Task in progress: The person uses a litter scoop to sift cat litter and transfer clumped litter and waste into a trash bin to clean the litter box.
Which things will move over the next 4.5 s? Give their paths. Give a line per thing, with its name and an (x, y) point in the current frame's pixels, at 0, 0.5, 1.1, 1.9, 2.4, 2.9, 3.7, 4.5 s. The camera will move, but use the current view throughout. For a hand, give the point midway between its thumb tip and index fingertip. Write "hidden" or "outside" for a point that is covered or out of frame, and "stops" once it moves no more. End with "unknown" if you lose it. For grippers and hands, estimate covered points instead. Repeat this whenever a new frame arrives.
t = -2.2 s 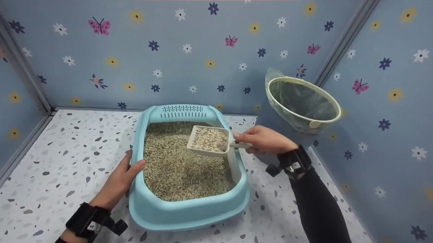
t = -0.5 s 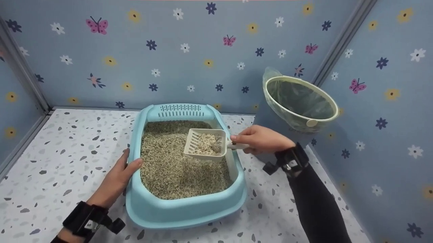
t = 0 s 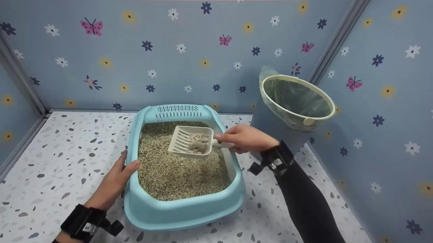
beige slotted litter scoop: hidden (194, 148) (207, 144) (199, 150) (205, 146) (207, 145) (256, 98) (290, 88)

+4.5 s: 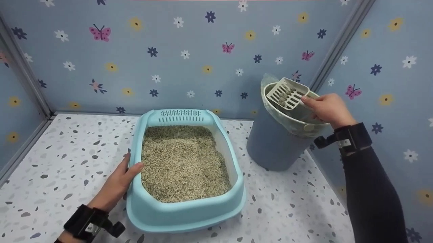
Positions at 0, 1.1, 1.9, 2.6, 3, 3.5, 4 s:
beige slotted litter scoop: (291, 95) (288, 99) (244, 99) (187, 145) (182, 153) (183, 156) (187, 158)
right hand: (299, 105) (296, 110) (254, 109) (199, 143) (195, 158) (196, 166) (200, 143)

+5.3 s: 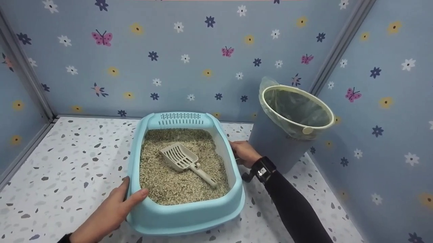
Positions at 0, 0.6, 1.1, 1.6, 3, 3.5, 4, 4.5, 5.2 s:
light blue litter box: (185, 172) (177, 172) (178, 172) (173, 173) (170, 171) (172, 169) (174, 167) (173, 163) (172, 161)
left hand: (139, 176) (119, 163) (125, 181) (104, 163) (110, 177) (106, 163) (104, 184) (101, 169) (97, 170)
right hand: (220, 144) (226, 156) (228, 149) (231, 164) (243, 154) (246, 164) (237, 148) (238, 158) (234, 155)

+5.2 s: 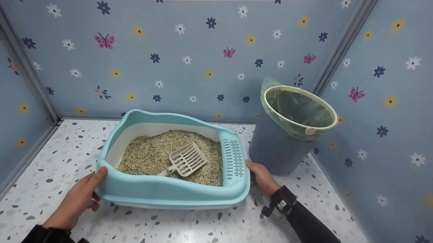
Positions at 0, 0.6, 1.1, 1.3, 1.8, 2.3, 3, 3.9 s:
left hand: (101, 166) (108, 183) (109, 163) (123, 170) (126, 160) (135, 170) (124, 156) (128, 155)
right hand: (236, 159) (236, 153) (236, 164) (237, 153) (239, 166) (231, 146) (227, 162) (223, 164)

